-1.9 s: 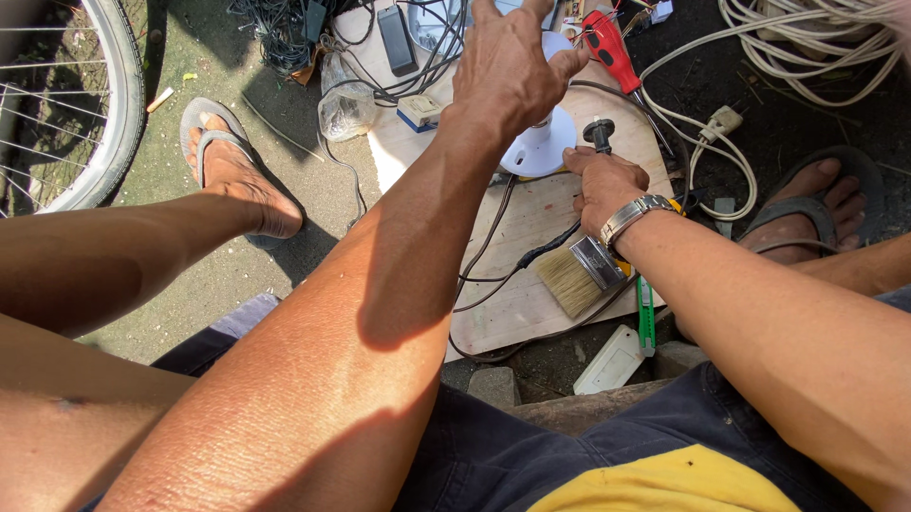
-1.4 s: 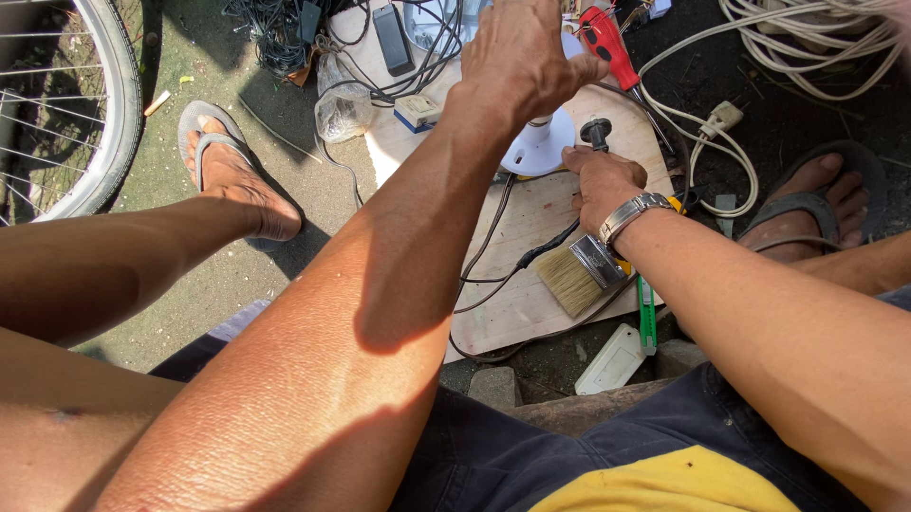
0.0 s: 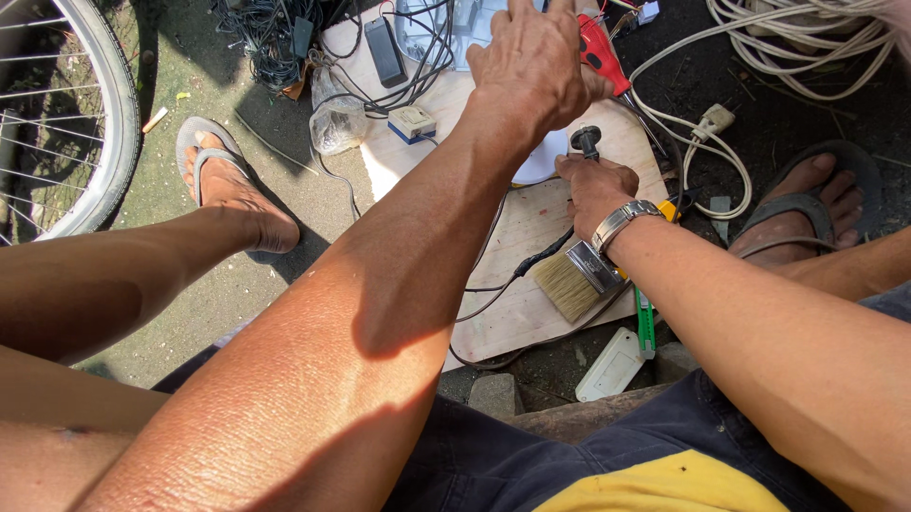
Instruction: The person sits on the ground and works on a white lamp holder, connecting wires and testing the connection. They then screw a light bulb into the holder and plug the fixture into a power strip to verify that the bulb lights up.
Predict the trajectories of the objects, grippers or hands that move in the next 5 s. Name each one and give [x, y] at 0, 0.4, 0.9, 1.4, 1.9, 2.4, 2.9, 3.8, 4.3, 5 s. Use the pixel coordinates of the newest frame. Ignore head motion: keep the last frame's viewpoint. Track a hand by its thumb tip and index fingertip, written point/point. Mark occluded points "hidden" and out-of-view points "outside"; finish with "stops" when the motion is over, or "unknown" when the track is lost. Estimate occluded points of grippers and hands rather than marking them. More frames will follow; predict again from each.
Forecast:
white light bulb: hidden hidden hidden hidden [576, 72] [530, 76] [523, 95] stops
black plug with cord: [587, 141] [587, 136] [602, 136] [606, 136] [606, 143] [595, 123] [563, 163] [438, 142] [457, 167] [475, 198]
green utility knife: [645, 324] [645, 324] [645, 324] [645, 324] [645, 324] [645, 324] [645, 324] [645, 324] [645, 324] [624, 256]
left hand: [577, 98]/[578, 23] [582, 76]/[565, 31] [611, 73]/[566, 38] [599, 82]/[575, 53] [586, 91]/[558, 47] [562, 79]/[529, 121] [582, 154]/[551, 190] [457, 137]/[436, 181] [455, 158]/[447, 204] [481, 195]/[464, 241]
right hand: [558, 159]/[564, 159] [559, 155]/[566, 158] [573, 157]/[582, 157] [577, 153]/[583, 154] [583, 147]/[585, 166] [603, 130]/[578, 149] [585, 189]/[564, 230] [572, 239]/[568, 246] [567, 308]/[579, 315] [621, 330]/[628, 293]

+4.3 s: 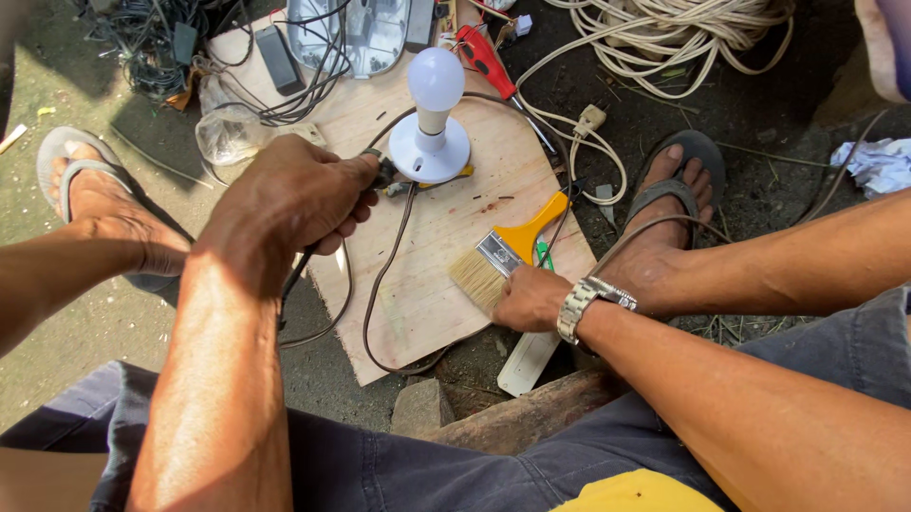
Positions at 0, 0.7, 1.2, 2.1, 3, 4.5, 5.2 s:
black plug with cord: [379, 171] [402, 204] [397, 218] hidden [432, 148] [483, 189] [484, 195]
cream power strip: [530, 361] [537, 363] [520, 313] [506, 192] [514, 184] [535, 183] [529, 191]
green utility knife: [544, 257] [552, 253] [504, 281] [462, 280] stops
left hand: [375, 161]/[370, 210] [407, 199]/[392, 249] [401, 209]/[389, 252] [448, 169]/[448, 214] [475, 154]/[474, 168] [477, 210]/[468, 201] [474, 214]/[469, 206]
right hand: [503, 308]/[515, 314] [555, 325]/[559, 289] [542, 296]/[555, 286] [562, 209]/[586, 212] [509, 176]/[487, 226] [525, 154]/[542, 194] [514, 165]/[542, 204]

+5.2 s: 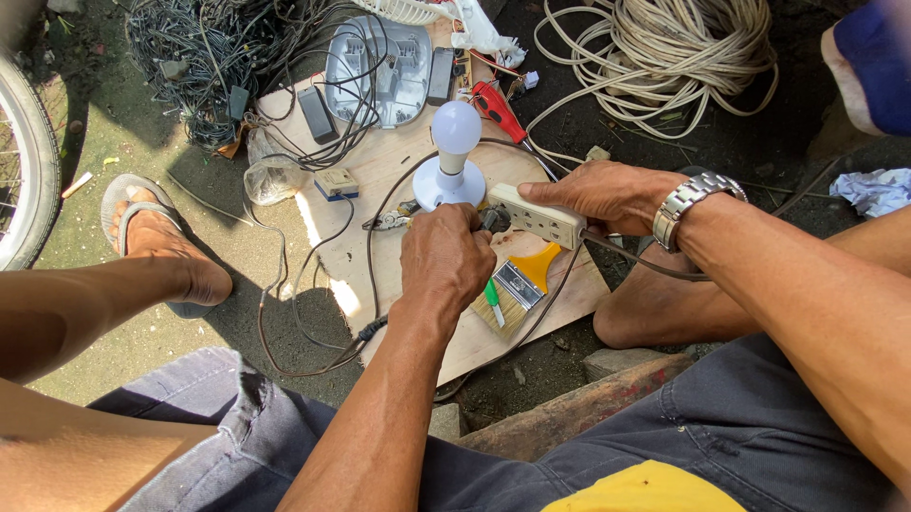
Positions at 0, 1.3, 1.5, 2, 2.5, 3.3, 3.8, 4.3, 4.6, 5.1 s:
black plug with cord: [494, 219] [490, 247] [495, 239] [506, 239] stops
cream power strip: [535, 216] [523, 244] [529, 236] [540, 242] stops
left hand: [484, 237]/[480, 230] [468, 257]/[467, 257] [467, 254]/[475, 246] [437, 249]/[443, 244] [351, 203]/[359, 212] [322, 179]/[313, 195] [340, 169]/[316, 197] [330, 178]/[313, 197] [336, 177]/[310, 196] [353, 177]/[319, 200]
right hand: [522, 192]/[548, 229] [536, 209]/[544, 244] [552, 193]/[555, 222] [612, 231]/[620, 235] [485, 318]/[523, 339] [473, 305]/[510, 324] [470, 325]/[506, 337] [468, 327]/[505, 336] [471, 331]/[508, 338] [468, 337]/[508, 346]

